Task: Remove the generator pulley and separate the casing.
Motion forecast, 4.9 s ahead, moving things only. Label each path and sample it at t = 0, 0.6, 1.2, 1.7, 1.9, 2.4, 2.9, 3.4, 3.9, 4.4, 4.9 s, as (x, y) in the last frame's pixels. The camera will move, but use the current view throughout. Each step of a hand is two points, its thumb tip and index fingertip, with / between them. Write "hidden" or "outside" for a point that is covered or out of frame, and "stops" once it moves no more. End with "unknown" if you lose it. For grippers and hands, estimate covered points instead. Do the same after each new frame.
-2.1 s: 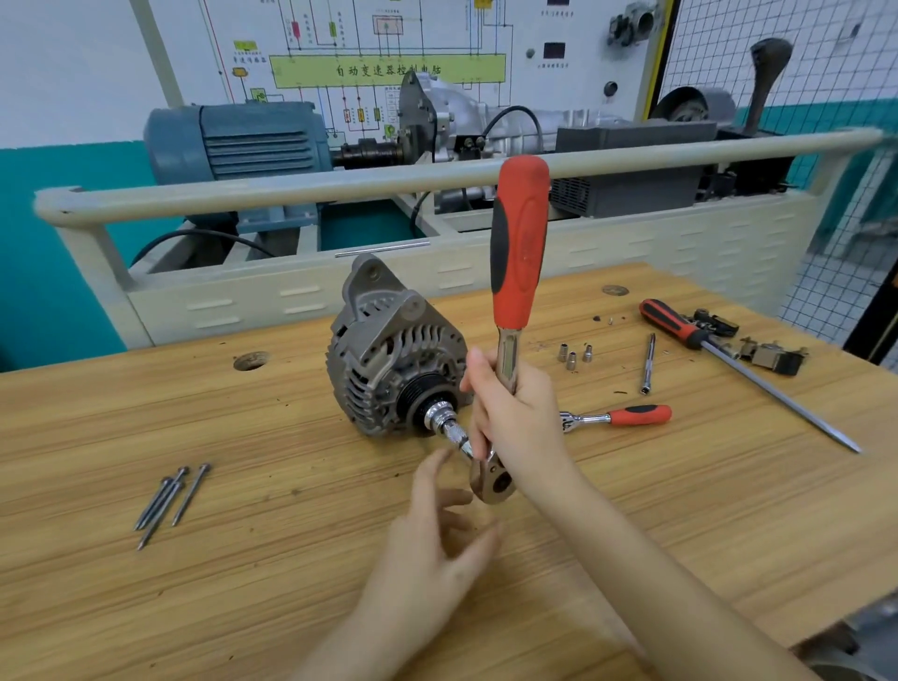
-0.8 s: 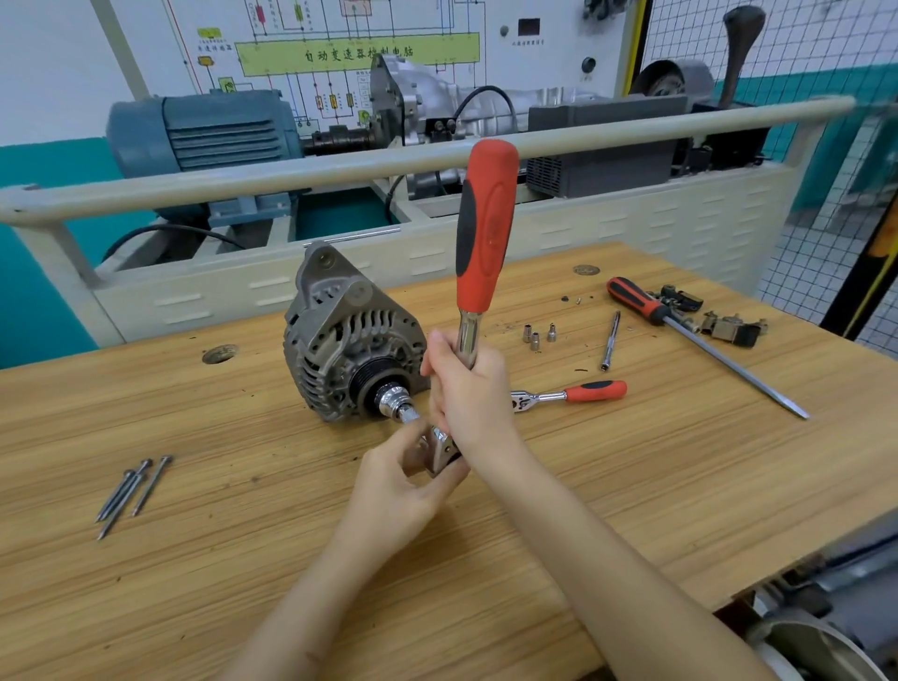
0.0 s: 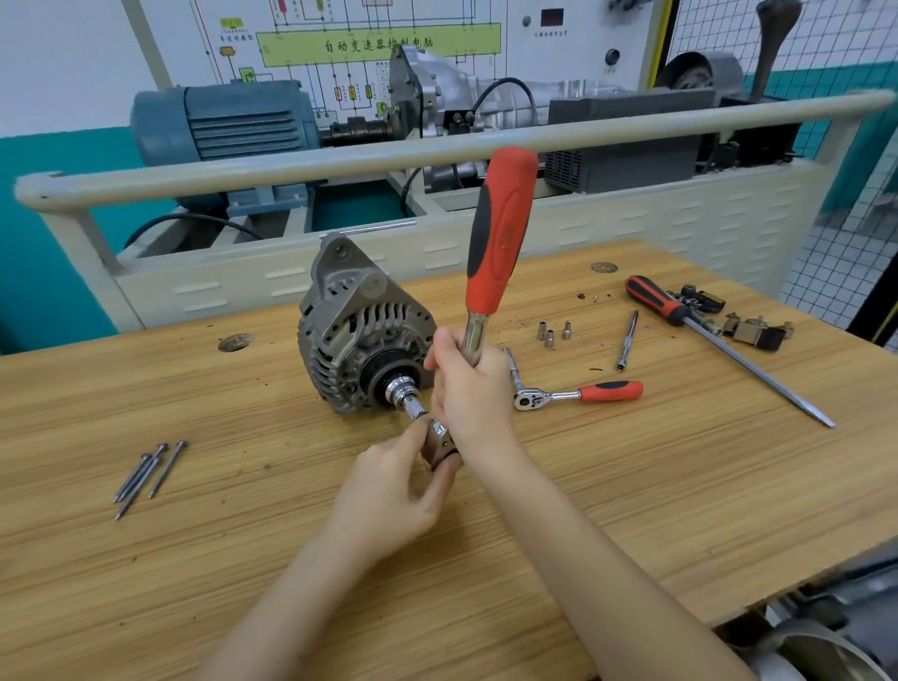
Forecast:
large red-handled ratchet wrench: (481, 309) (472, 315) (527, 317) (664, 329) (686, 345) stops
chrome socket with extension bar: (411, 403) (411, 404) (420, 415) (420, 412) (421, 412) (420, 414) (415, 415) (422, 409) (414, 416) (410, 423) (436, 434)
left hand: (455, 459)/(435, 458) (445, 460)/(439, 434) (487, 468)/(439, 396) (454, 422)/(444, 401) (454, 422)/(445, 397) (437, 413)/(430, 415) (415, 383)/(441, 399) (415, 378)/(448, 395) (381, 356)/(435, 388) (392, 356)/(420, 374) (388, 359)/(428, 373)
right hand: (436, 328)/(434, 369) (432, 333)/(431, 375) (474, 325)/(466, 373) (653, 340)/(646, 353) (695, 365)/(688, 361) (489, 367)/(484, 402) (409, 449)/(425, 438) (422, 437)/(416, 397) (404, 432)/(426, 421) (388, 445)/(374, 438) (421, 464)/(401, 445)

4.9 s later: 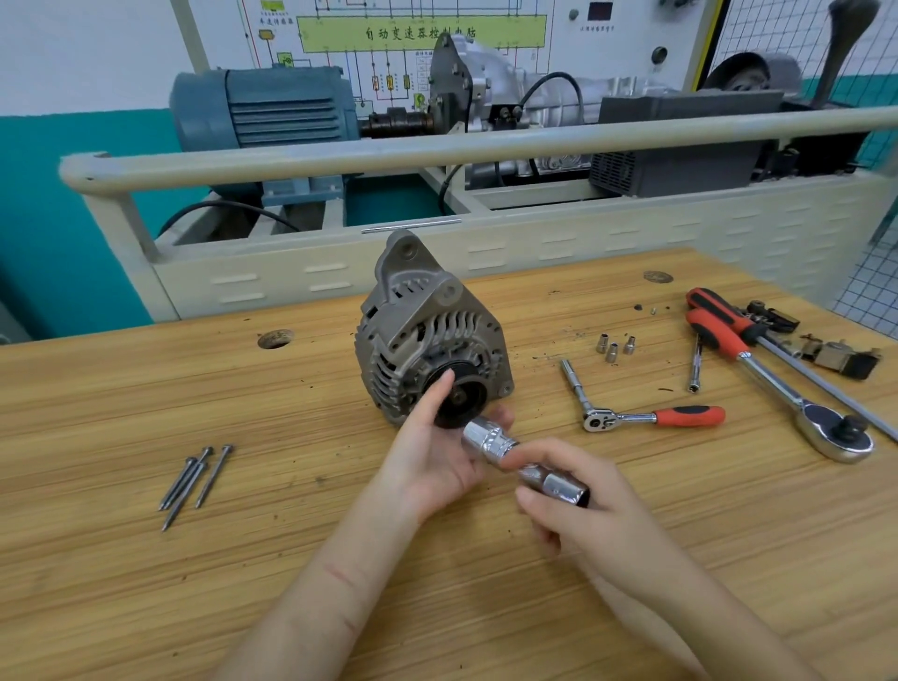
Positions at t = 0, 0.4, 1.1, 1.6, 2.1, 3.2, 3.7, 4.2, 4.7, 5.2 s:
chrome socket with extension bar: (523, 462) (517, 436) (485, 439) (634, 352) stops
steel hex nut: hidden hidden hidden (241, 456) (227, 474) (227, 474) (227, 474) (227, 474) (227, 474) hidden
black pulley: (457, 396) (456, 395) (456, 395) (456, 395) (460, 394) (448, 394) (456, 372) (485, 397) (600, 510) (371, 508)
slotted generator rear cover: (404, 267) (404, 267) (404, 267) (404, 267) (404, 267) (397, 263) (399, 255) (399, 259) (383, 258) (387, 256)
left hand: (463, 372)/(500, 388) (496, 452)/(527, 459) (245, 445)/(231, 427) (298, 449)/(281, 425) (386, 364)/(322, 309) (443, 301)/(431, 306) (448, 276)/(431, 304) (483, 287)/(448, 278) (460, 270)/(435, 280) (435, 298)/(426, 281)
right hand: (512, 497)/(492, 475) (503, 401)/(517, 415) (462, 409)/(481, 426) (618, 316)/(632, 340) (446, 371)/(483, 359) (414, 406)/(456, 362) (478, 378)/(449, 368) (447, 369)/(456, 381) (555, 538)/(585, 468) (344, 535)/(353, 457)

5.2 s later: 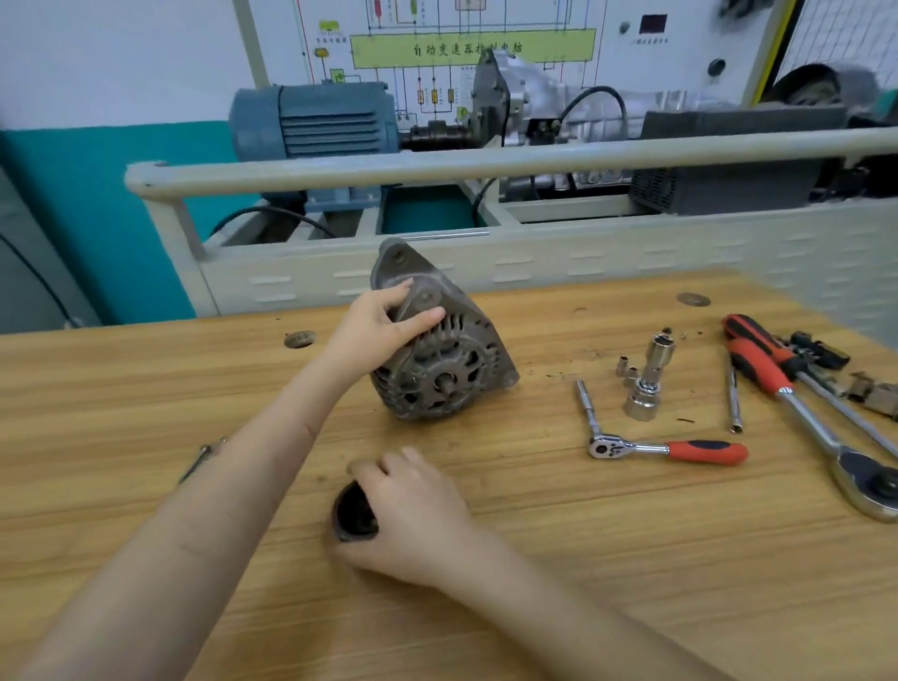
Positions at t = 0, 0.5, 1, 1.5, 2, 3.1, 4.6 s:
black pulley: (359, 513) (243, 492) (220, 488) stops
generator front housing: (443, 358) (426, 359) (426, 363) (436, 399) (432, 398) (443, 392) (411, 434)
slotted generator rear cover: (400, 267) (375, 268) (386, 275) (419, 303) (411, 299) (385, 293) (453, 342)
left hand: (442, 311)/(437, 293) (415, 329)/(425, 303) (416, 310)/(413, 295) (419, 340)/(423, 326) (405, 338)/(417, 327) (429, 319)/(426, 335) (390, 367)/(387, 367)
right hand: (332, 535)/(351, 460) (212, 500)/(233, 437) (470, 344)/(475, 356) (506, 394)/(498, 394) (468, 303)/(455, 307) (349, 270)/(393, 282) (460, 319)/(461, 302)

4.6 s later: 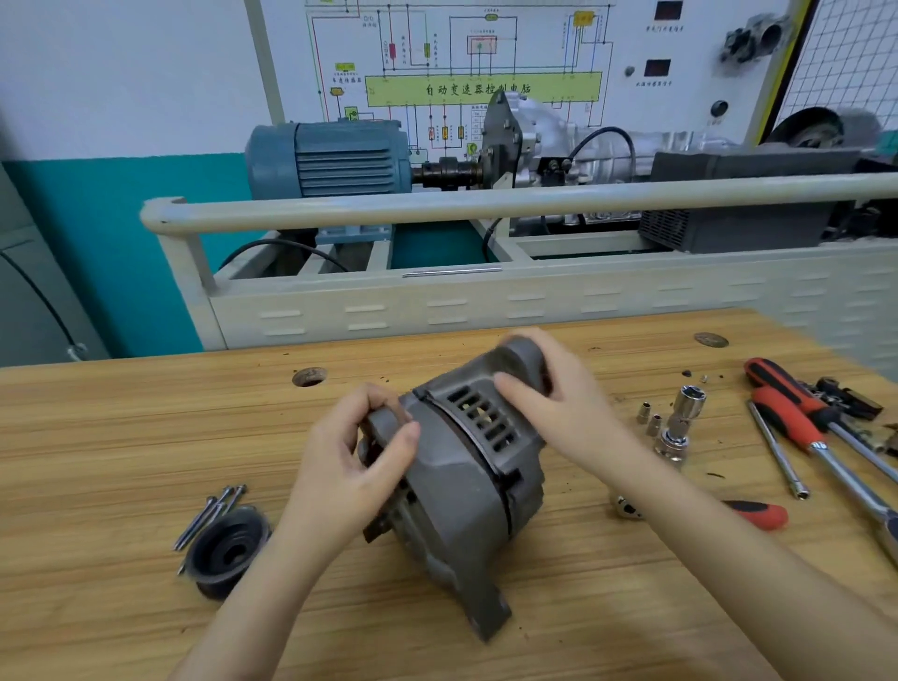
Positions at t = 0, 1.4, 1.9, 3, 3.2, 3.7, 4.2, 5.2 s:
generator front housing: (438, 506) (339, 600) (424, 592) (398, 660) stops
slotted generator rear cover: (491, 414) (390, 411) stops
copper-wound stator ring: hidden (364, 535) (436, 523) (440, 522) (383, 556) (379, 498) (249, 455) (66, 656)
rotor with fan and shaft: hidden (366, 512) (424, 514) (335, 555) stops
left hand: (415, 430)/(411, 426) (239, 514)/(244, 501) (327, 532)/(343, 504) (422, 590)/(397, 447) (367, 667)/(349, 478) (348, 566)/(352, 414) (156, 522)/(238, 359) outside/(24, 575)
right hand: (485, 372)/(487, 355) (496, 371)/(497, 358) (507, 439)/(453, 468) (472, 591)/(452, 445) (409, 634)/(388, 441) (411, 572)/(400, 398) (280, 487)/(279, 355) (144, 611)/(160, 527)

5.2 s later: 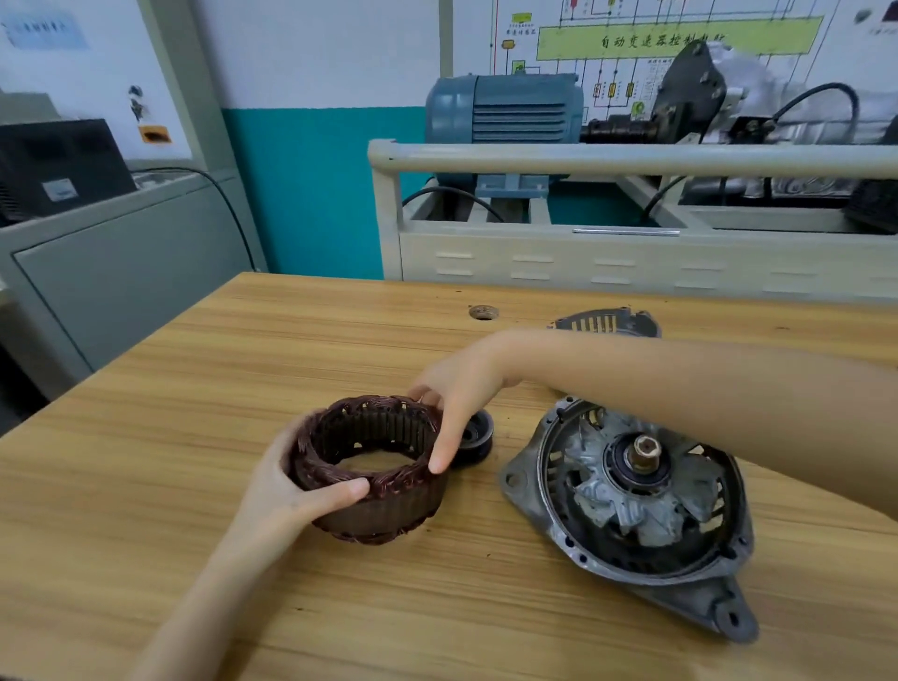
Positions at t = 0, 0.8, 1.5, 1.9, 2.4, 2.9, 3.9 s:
rotor with fan and shaft: (643, 479) (644, 478) (677, 430) (671, 386) (609, 423) (656, 441) (664, 505)
left hand: (368, 506)/(344, 405) (663, 584)/(603, 390) (704, 501)/(641, 315) (688, 416)/(601, 278) (640, 369)/(570, 350) (693, 389)/(618, 338) (677, 403)/(643, 391)
right hand: (424, 450)/(409, 399) (652, 558)/(611, 392) (673, 507)/(653, 360) (702, 422)/(666, 304) (626, 389)/(596, 369) (682, 418)/(643, 370) (686, 444)/(627, 406)

